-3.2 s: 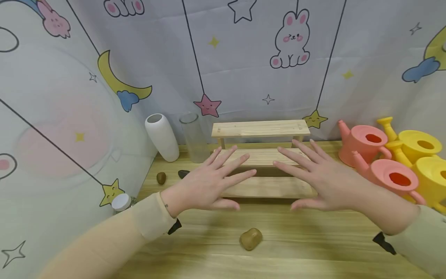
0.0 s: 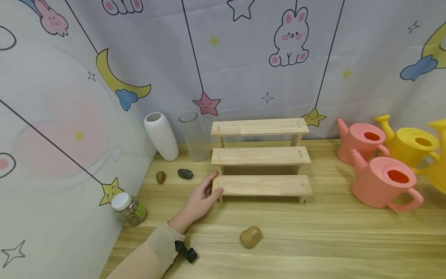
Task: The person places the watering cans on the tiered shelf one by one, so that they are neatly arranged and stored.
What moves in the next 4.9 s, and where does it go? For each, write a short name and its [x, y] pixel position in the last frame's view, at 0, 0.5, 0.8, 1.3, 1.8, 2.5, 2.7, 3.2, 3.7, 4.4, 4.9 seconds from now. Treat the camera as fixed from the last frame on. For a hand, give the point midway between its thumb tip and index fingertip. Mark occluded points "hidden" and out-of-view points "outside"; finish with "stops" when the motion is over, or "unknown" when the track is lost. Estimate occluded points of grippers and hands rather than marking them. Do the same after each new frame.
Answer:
yellow watering can: hidden hidden hidden [334, 120] [280, 118] [257, 116] [255, 115] [247, 112] [238, 110] stops

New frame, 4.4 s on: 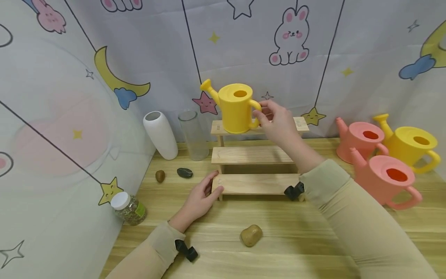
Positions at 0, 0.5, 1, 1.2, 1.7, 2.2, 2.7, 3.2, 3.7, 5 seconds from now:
pink watering can: [382, 181] [382, 181] [382, 181] [382, 181] [382, 181] [382, 181] [382, 181] [380, 187] [381, 186] [355, 134]
right hand: [254, 111] [267, 115] [302, 137] [322, 149] [374, 165] [405, 174] [403, 188] [398, 203] [399, 202] [369, 157]

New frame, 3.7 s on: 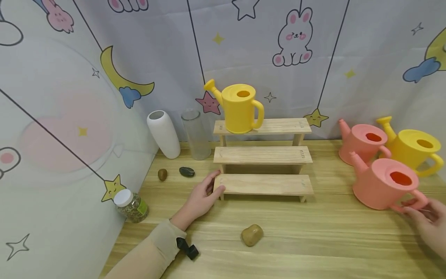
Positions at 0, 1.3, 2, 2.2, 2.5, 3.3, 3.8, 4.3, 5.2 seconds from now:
pink watering can: [383, 184] [358, 133] [317, 113] [310, 112] [303, 110] [297, 110] [293, 107] stops
right hand: [402, 204] [372, 158] [334, 137] [328, 133] [321, 128] [315, 122] [310, 121] [309, 121] [340, 127]

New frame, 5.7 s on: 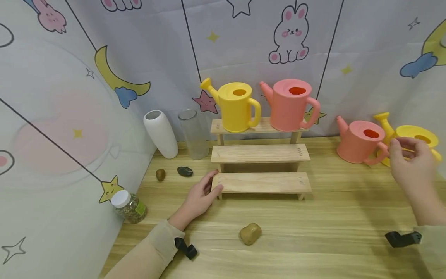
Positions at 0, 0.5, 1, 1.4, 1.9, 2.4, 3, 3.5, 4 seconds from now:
yellow watering can: [409, 139] [409, 139] [408, 147] [407, 148] [405, 148] [406, 149] [419, 140] [408, 133] [377, 113]
right hand: [391, 139] [434, 149] [433, 155] [430, 154] [424, 159] [425, 164] [431, 156] unknown

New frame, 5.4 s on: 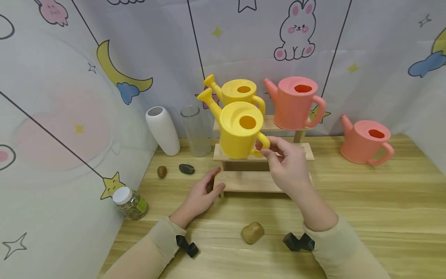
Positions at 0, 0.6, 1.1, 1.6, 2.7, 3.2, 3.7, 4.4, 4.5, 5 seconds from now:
yellow watering can: [240, 130] [238, 140] stops
right hand: [258, 147] [255, 151] [255, 151] [255, 150] [287, 133] [320, 121] [379, 118] [390, 137] [392, 140] [388, 148]

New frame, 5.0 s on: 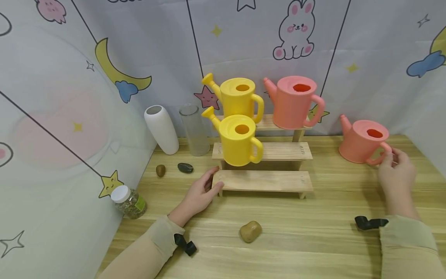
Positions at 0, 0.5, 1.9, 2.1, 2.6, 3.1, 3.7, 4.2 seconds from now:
pink watering can: [363, 141] [362, 142] [349, 104] [336, 108] [305, 125] [297, 133] [290, 141] hidden
right hand: [386, 148] [379, 151] [368, 130] [358, 134] [327, 143] [317, 147] [314, 150] unknown

